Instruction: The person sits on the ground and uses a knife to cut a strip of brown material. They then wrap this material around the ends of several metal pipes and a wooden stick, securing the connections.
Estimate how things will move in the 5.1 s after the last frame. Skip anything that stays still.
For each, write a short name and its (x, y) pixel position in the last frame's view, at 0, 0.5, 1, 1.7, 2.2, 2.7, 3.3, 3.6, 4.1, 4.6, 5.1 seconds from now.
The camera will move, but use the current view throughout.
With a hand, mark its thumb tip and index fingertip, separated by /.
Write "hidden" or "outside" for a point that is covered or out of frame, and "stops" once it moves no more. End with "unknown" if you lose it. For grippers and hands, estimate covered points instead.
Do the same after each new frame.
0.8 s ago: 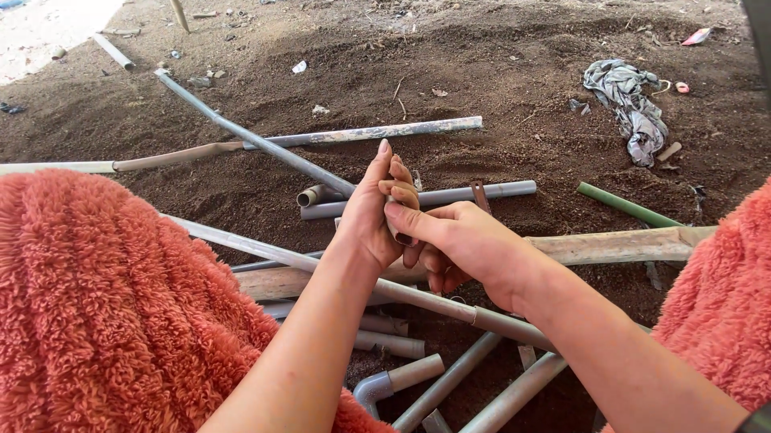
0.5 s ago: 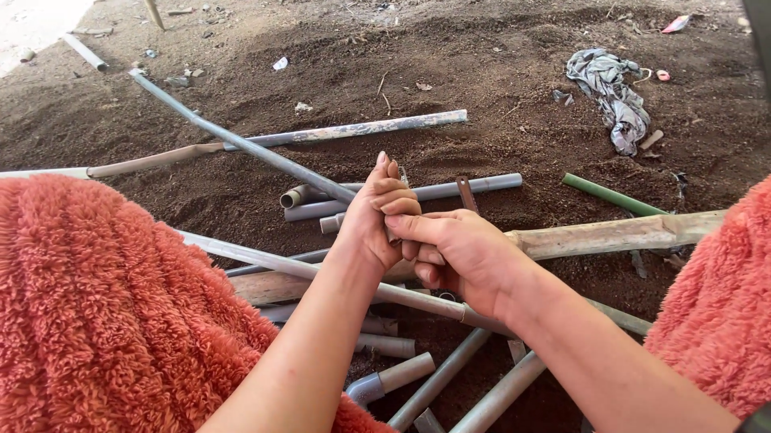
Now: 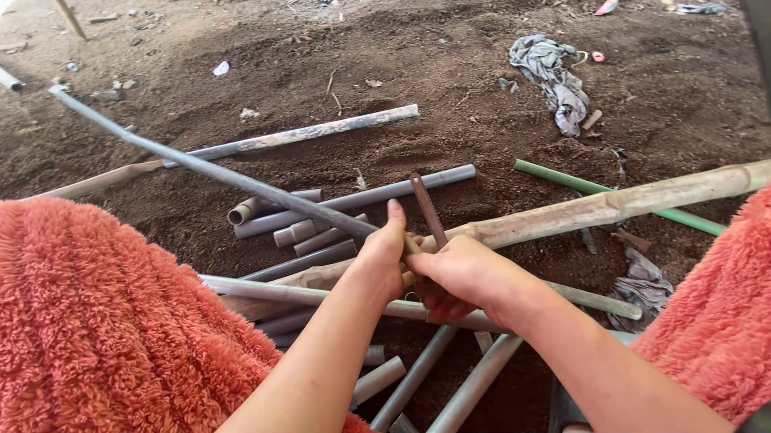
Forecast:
long bent gray pipe: (205, 167) (194, 170) (182, 175) (207, 172) (211, 166) (210, 167) (223, 168) (225, 168) (227, 168) (225, 167) (213, 182)
short brownish pipe piece: (416, 250) (429, 258) (411, 250) (378, 241) (368, 225) (385, 217) (393, 215) (395, 217) (401, 212) (410, 205) (395, 275)
left hand: (390, 199)/(405, 231) (368, 233)/(357, 258) (336, 206)/(351, 222) (348, 194)/(361, 205) (315, 175)/(330, 183) (311, 171)/(330, 175) (334, 168)/(366, 173) (341, 168)/(376, 176) (352, 172)/(384, 177) (344, 168)/(372, 172) (326, 213)/(338, 217)
right hand: (403, 264)/(423, 298) (433, 276)/(443, 319) (418, 280)/(423, 292) (388, 244)/(377, 251) (360, 239)/(355, 222) (367, 222)/(373, 203) (381, 236)/(399, 208) (382, 235)/(397, 216) (388, 225)/(404, 223) (387, 207)/(388, 212) (459, 319)/(463, 325)

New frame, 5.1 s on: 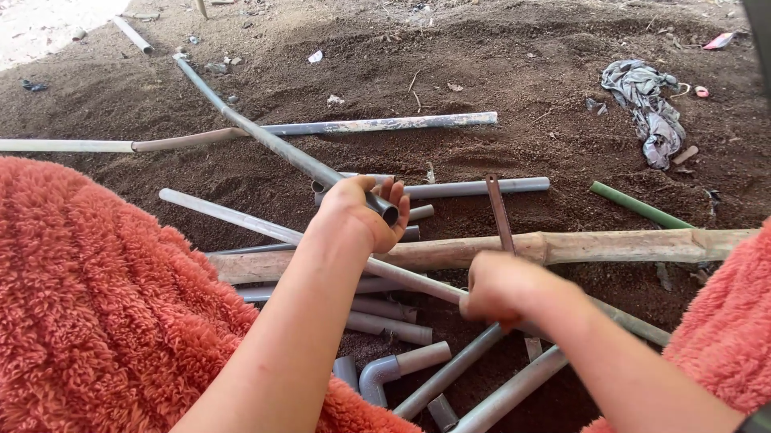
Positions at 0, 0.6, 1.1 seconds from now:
short brownish pipe piece: (418, 252) (397, 314) (397, 314)
right hand: (476, 309)/(479, 317) (447, 306)/(439, 312) (437, 363)/(438, 353)

